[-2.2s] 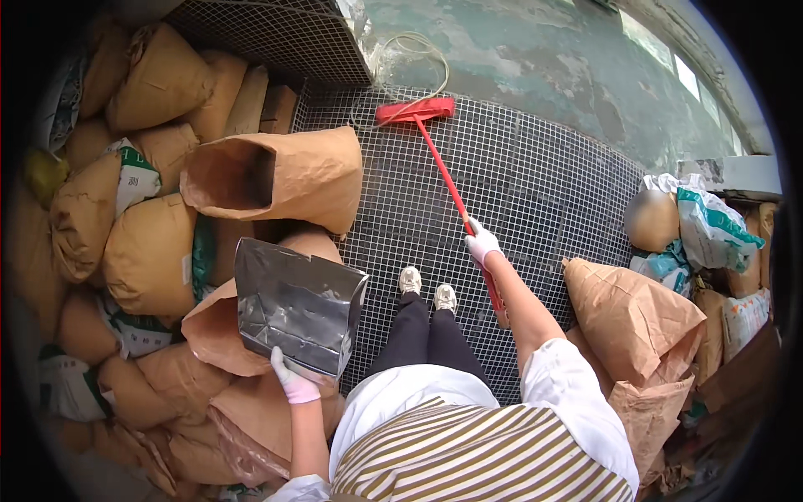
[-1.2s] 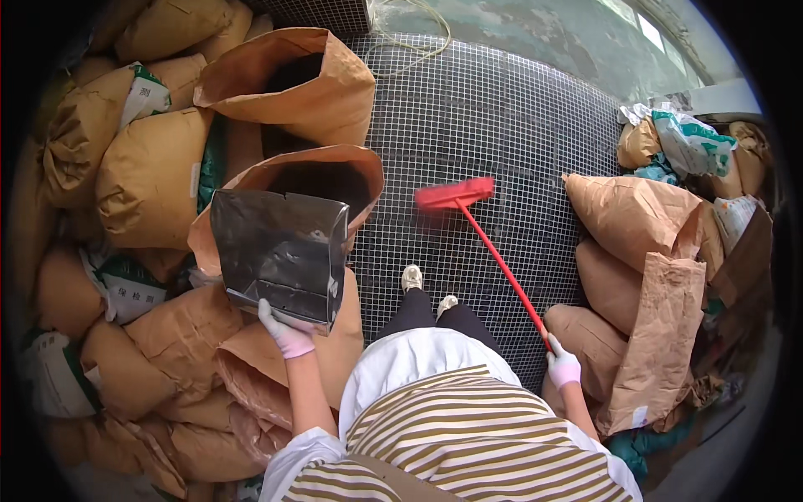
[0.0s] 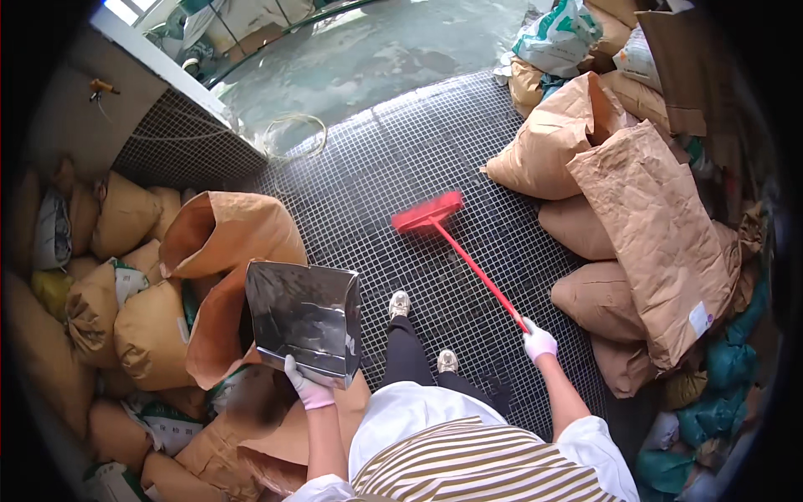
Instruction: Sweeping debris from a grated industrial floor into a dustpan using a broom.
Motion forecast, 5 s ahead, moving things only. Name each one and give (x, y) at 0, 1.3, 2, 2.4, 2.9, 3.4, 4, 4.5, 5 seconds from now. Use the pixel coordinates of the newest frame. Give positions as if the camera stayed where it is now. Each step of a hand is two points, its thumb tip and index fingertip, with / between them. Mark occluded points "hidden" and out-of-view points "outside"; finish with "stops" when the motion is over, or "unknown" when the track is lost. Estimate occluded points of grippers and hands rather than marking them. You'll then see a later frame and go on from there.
red broom: (467, 259) (502, 101) (475, 198) (504, 275) (511, 327) (530, 379) (494, 416) (472, 328) (498, 444)
shiny metal dustpan: (304, 319) (309, 119) (342, 93) (385, 93) (420, 131) (465, 191) (474, 203) (432, 165) (472, 249)
left hand: (286, 359)/(299, 339) (284, 129)/(302, 133) (315, 91)/(329, 104) (354, 85)/(367, 100) (389, 121)/(399, 133) (438, 173)/(447, 186) (449, 180)/(455, 194) (399, 149)/(413, 162) (444, 234)/(450, 244)
right hand: (526, 333)/(525, 319) (509, 139)/(509, 143) (491, 267)/(496, 259) (481, 365)/(490, 355) (479, 399)/(488, 391) (479, 437)/(486, 433) (434, 487)/(450, 478) (464, 397)/(470, 377) outside/(478, 495)

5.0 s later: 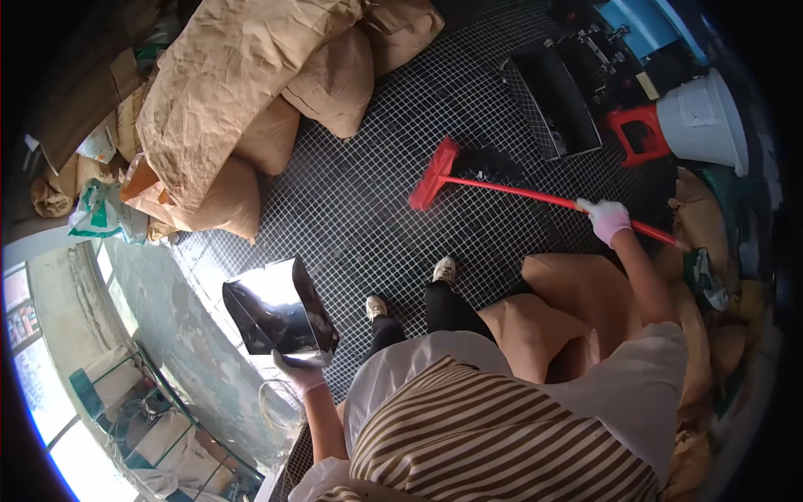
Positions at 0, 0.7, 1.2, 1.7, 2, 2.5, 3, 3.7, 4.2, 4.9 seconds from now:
red broom: (508, 190) (536, 189) (547, 216) (547, 220) (507, 186) (562, 232) (634, 213) (611, 103) (608, 111) (564, 88)
shiny metal dustpan: (280, 311) (337, 233) (353, 190) (357, 120) (355, 105) (367, 133) (442, 91) (442, 19) (424, 18) (421, 14)
black rectangular metal tray: (552, 103) (552, 103) (552, 103) (552, 103) (552, 103) (552, 103) (552, 103) (552, 103) (552, 103) (497, 81)
left hand: (271, 351)/(283, 331) (314, 267)/(333, 253) (323, 217)/(342, 207) (317, 135)/(336, 134) (315, 117)/(335, 118) (331, 155)/(348, 150) (404, 94)/(415, 96) (406, 11)/(414, 24) (387, 10)/(394, 25) (385, 8)/(393, 21)
right hand: (593, 211)/(580, 203) (586, 253)/(582, 248) (585, 303)/(585, 289) (571, 303)/(569, 297) (552, 261)/(547, 248) (597, 326)/(595, 317) (632, 268)/(633, 269) (625, 169)/(624, 164) (635, 175)/(633, 171) (595, 162)/(592, 156)

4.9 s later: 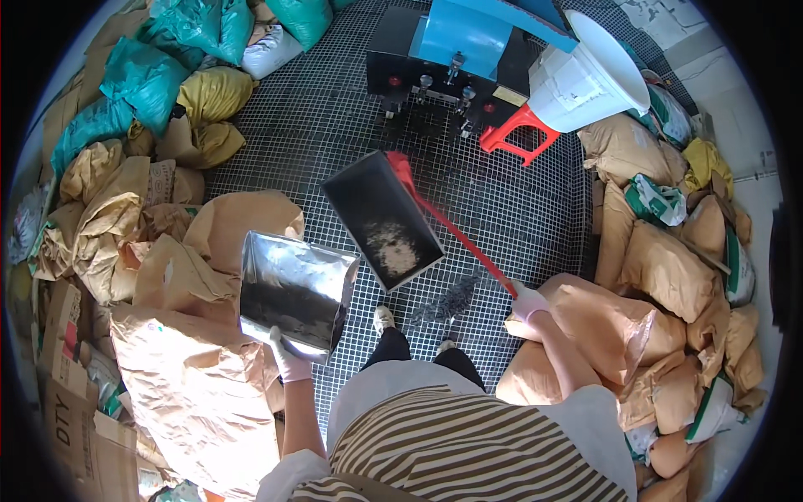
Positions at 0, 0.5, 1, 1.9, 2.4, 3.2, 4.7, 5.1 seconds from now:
red broom: (454, 231) (455, 239) (460, 156) (454, 150) (451, 130) (443, 160) (439, 144) (450, 160)
shiny metal dustpan: (296, 294) (301, 285) (291, 272) (332, 269) (318, 270) (294, 271) (305, 272) (305, 273)
black rectangular metal tray: (383, 221) (347, 227) stops
left hand: (273, 330)/(283, 317) (275, 320)/(286, 308) (274, 308)/(287, 298) (313, 291)/(321, 286) unknown
right hand: (521, 299)/(515, 287) (512, 314)/(507, 310) (495, 226)/(493, 227) (464, 198)/(462, 202) (450, 142)/(451, 141) (462, 210)/(460, 204) (439, 175)/(437, 168) (472, 209)/(470, 195)

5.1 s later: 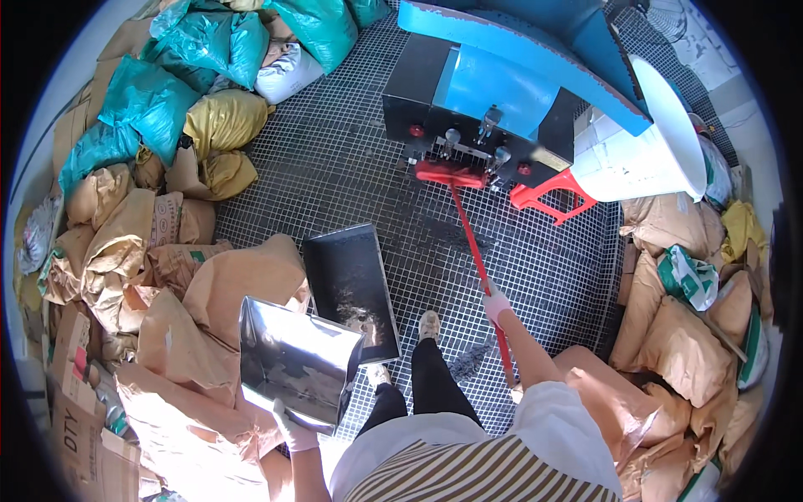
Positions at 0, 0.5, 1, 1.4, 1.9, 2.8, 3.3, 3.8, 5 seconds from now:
red broom: (469, 235) (469, 237) (417, 220) (406, 208) (479, 275) (500, 307) (499, 259) (511, 351) (479, 272)
shiny metal dustpan: (296, 373) (295, 374) (295, 376) (296, 386) (293, 365) (271, 373) (274, 361) (294, 343) (306, 356)
right hand: (487, 296)/(487, 277) (487, 297)/(484, 279) (478, 297)/(472, 273) (449, 254)/(444, 240) (542, 338)/(538, 325) (574, 350)/(566, 334) (538, 320)/(535, 311) (540, 427)/(540, 420) (498, 367)/(499, 353)

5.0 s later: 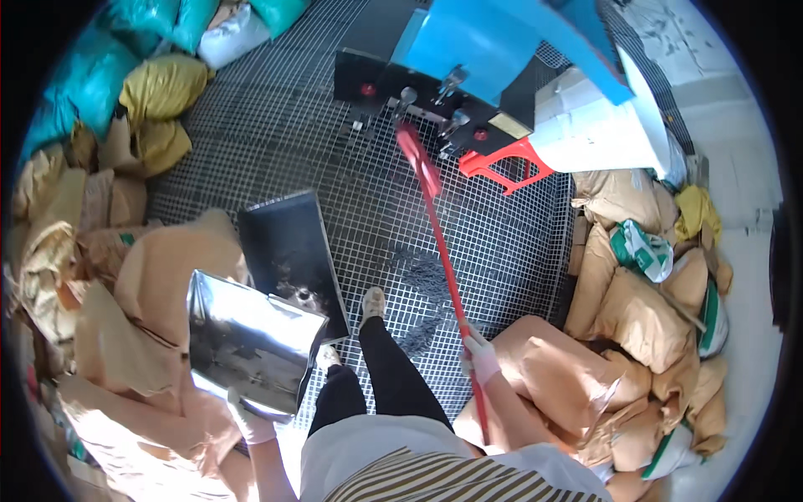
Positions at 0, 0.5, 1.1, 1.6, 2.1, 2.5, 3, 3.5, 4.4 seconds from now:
red broom: (439, 238) (405, 189) (423, 138) (421, 181) (447, 296) (446, 263) (486, 324) (492, 324) (476, 335)
shiny metal dustpan: (253, 343) (261, 381) (274, 376) (263, 356) (221, 373) (227, 362) (211, 333) (188, 336) (193, 271)
left hand: (228, 391)/(240, 370) (245, 414)/(254, 395) (265, 406)/(266, 389) (242, 397)/(252, 372) (204, 428)/(215, 397) (203, 417)/(212, 384) (191, 395)/(201, 359) (173, 399)/(181, 368) (158, 340)/(175, 297)
right hand: (467, 339)/(465, 324) (413, 239)/(416, 229) (427, 154)/(426, 147) (445, 240)/(445, 224) (500, 378)/(497, 366) (497, 342)/(495, 325) (562, 389)/(559, 376) (561, 383)/(560, 384) (520, 401)/(520, 401)

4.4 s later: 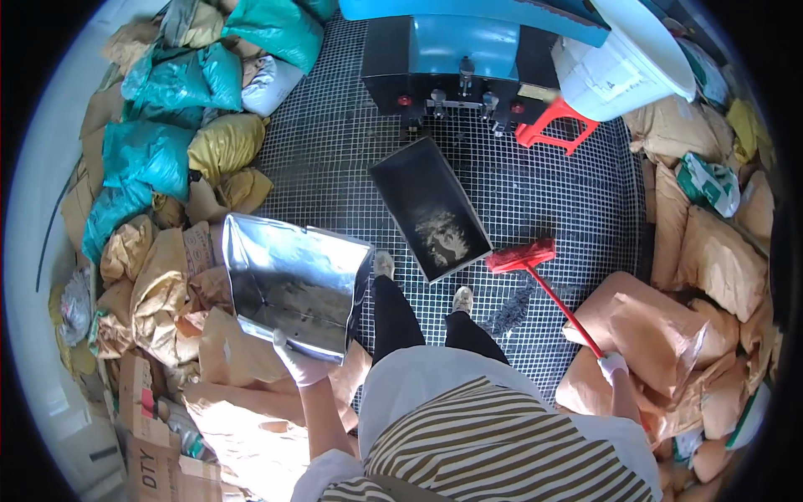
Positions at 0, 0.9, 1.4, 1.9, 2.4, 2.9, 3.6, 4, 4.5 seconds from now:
red broom: (555, 297) (533, 261) (540, 253) (542, 242) (550, 255) (546, 270) (549, 235) (518, 321) (587, 278)
shiny metal dustpan: (296, 285) (317, 195) (362, 170) (381, 161) (401, 152) (405, 137) (419, 162) (453, 162) (462, 188)
left hand: (277, 334)/(285, 306) (275, 231)/(287, 214) (314, 202)/(330, 184) unknown
right hand: (601, 358)/(603, 358) (544, 339)/(545, 336) (547, 328)/(547, 326) (545, 320)/(547, 317) (547, 332)/(547, 329) (539, 346)/(539, 342) (542, 305)/(545, 299) (488, 408)/(497, 399) (557, 331)/(556, 328)

